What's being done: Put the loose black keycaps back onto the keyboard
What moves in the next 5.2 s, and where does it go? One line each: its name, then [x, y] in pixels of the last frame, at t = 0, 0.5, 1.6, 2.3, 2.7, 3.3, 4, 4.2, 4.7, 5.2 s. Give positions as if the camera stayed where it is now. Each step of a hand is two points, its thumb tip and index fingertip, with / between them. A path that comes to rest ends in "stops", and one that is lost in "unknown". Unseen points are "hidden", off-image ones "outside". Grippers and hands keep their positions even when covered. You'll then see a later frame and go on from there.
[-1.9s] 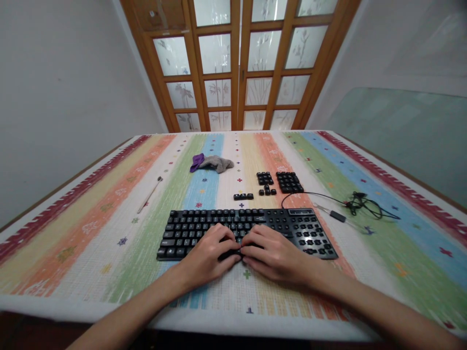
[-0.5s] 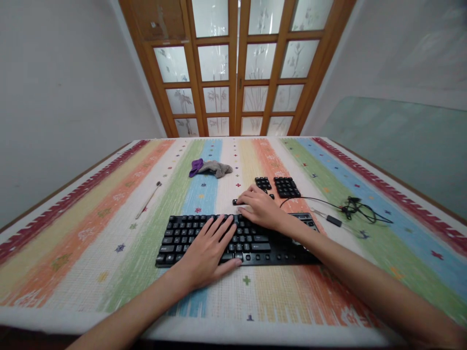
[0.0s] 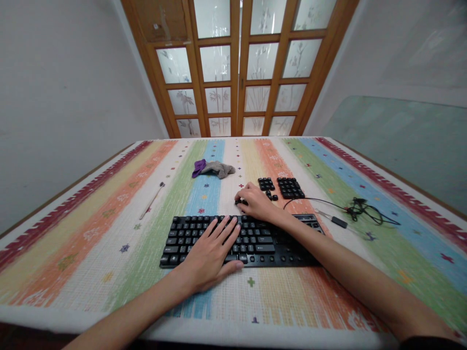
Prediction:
black keycap: [239, 201] [251, 242] [253, 257] [253, 257] [253, 257] [253, 256] [255, 254] [255, 254] [254, 256] hidden
left hand: [243, 264]/[242, 229] [245, 267]/[243, 229] [247, 261]/[248, 228] [249, 267]/[250, 230] [250, 265]/[250, 229] [249, 266]/[250, 230] [253, 261]/[252, 262] [251, 262]/[255, 261] [250, 263]/[254, 263] [260, 264]/[265, 238]
right hand: [240, 203]/[237, 203] [256, 247]/[251, 243] [261, 265]/[253, 266] [260, 264]/[253, 264] [259, 262]/[255, 264] [259, 262]/[253, 262] [260, 261]/[259, 267] [259, 262]/[257, 270] [261, 264]/[258, 270] [265, 209]/[261, 212]

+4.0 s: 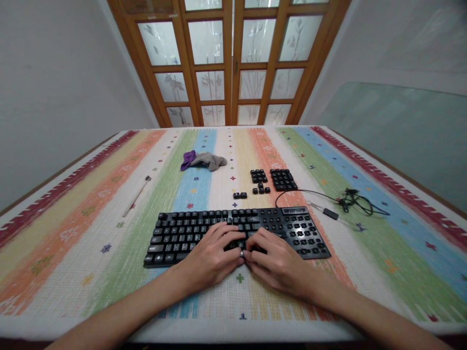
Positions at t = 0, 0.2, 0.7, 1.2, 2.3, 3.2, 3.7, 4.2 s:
black keycap: [243, 253] [242, 253] [241, 255] hidden [233, 248] stops
black keycap: [236, 195] [236, 195] [236, 195] [236, 195] [252, 213] [244, 252] stops
left hand: [242, 258]/[241, 258] [239, 258]/[244, 257] [238, 260]/[243, 259] [249, 261]/[255, 234] [245, 258]/[249, 220] [240, 263]/[242, 220] stops
right hand: [249, 258]/[248, 263] [248, 259]/[246, 266] [250, 262]/[246, 267] [255, 204]/[251, 207] [257, 216]/[255, 214] [249, 258]/[244, 258] [250, 260]/[241, 258] [248, 257]/[246, 261]

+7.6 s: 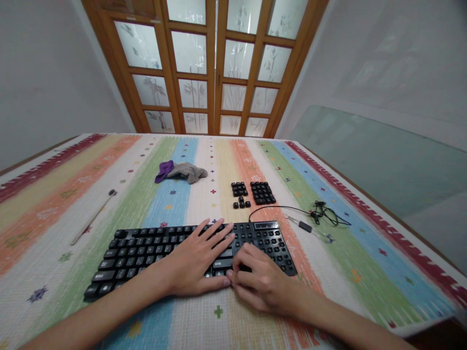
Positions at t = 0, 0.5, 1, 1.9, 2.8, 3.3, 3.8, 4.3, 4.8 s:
black keycap: [233, 185] [233, 185] [233, 185] [233, 183] [241, 208] [235, 224] stops
left hand: [230, 283]/[238, 238] [230, 284]/[239, 239] [227, 266]/[241, 244] [230, 266]/[239, 238] [230, 264]/[235, 228] [234, 231]/[233, 227] stops
right hand: [235, 280]/[235, 287] [233, 282]/[233, 286] [248, 249]/[242, 252] [234, 184]/[232, 184] [242, 211]/[239, 209] [238, 227]/[238, 226] [240, 228]/[236, 227] [242, 228]/[240, 229] [241, 229]/[239, 230]

